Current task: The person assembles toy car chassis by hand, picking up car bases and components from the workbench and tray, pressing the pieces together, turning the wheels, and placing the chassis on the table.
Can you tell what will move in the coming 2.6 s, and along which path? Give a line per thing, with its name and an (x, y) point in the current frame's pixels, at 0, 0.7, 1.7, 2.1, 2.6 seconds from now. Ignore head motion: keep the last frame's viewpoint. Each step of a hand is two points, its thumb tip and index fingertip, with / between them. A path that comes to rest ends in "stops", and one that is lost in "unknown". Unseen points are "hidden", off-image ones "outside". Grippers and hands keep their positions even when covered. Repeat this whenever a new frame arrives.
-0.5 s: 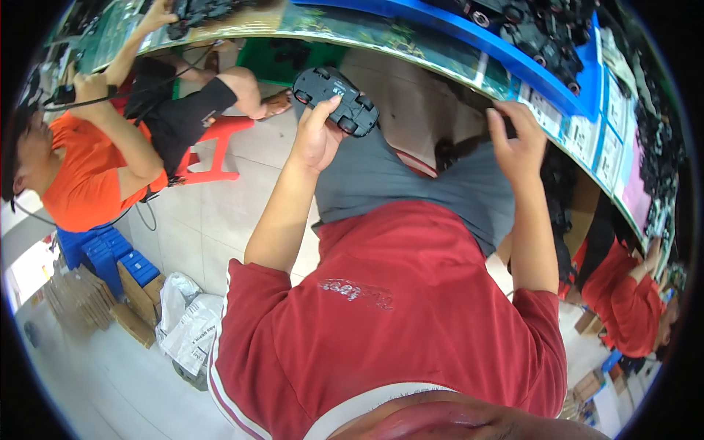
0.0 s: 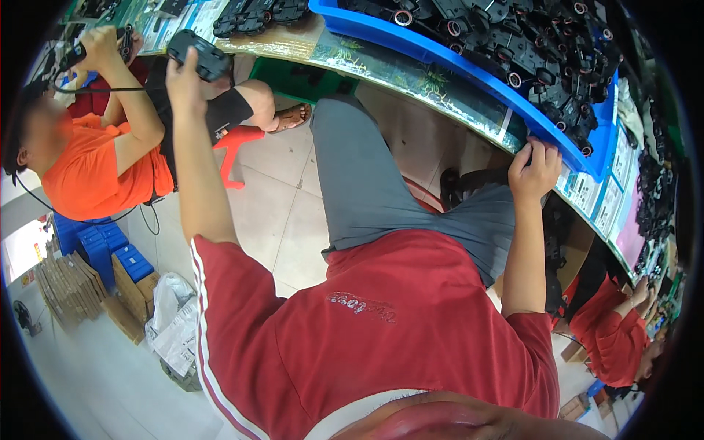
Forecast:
black toy car base: hidden hidden (615, 189) (614, 198) (629, 225)
left hand: (197, 47)/(195, 42) (206, 25)/(186, 31) (368, 141)/(368, 136) (372, 137)/(370, 132) (358, 137)/(356, 134)
right hand: (532, 143)/(532, 138) (524, 148)/(528, 139) (622, 204)/(611, 200) (614, 204)/(625, 205) (624, 230)/(638, 224)

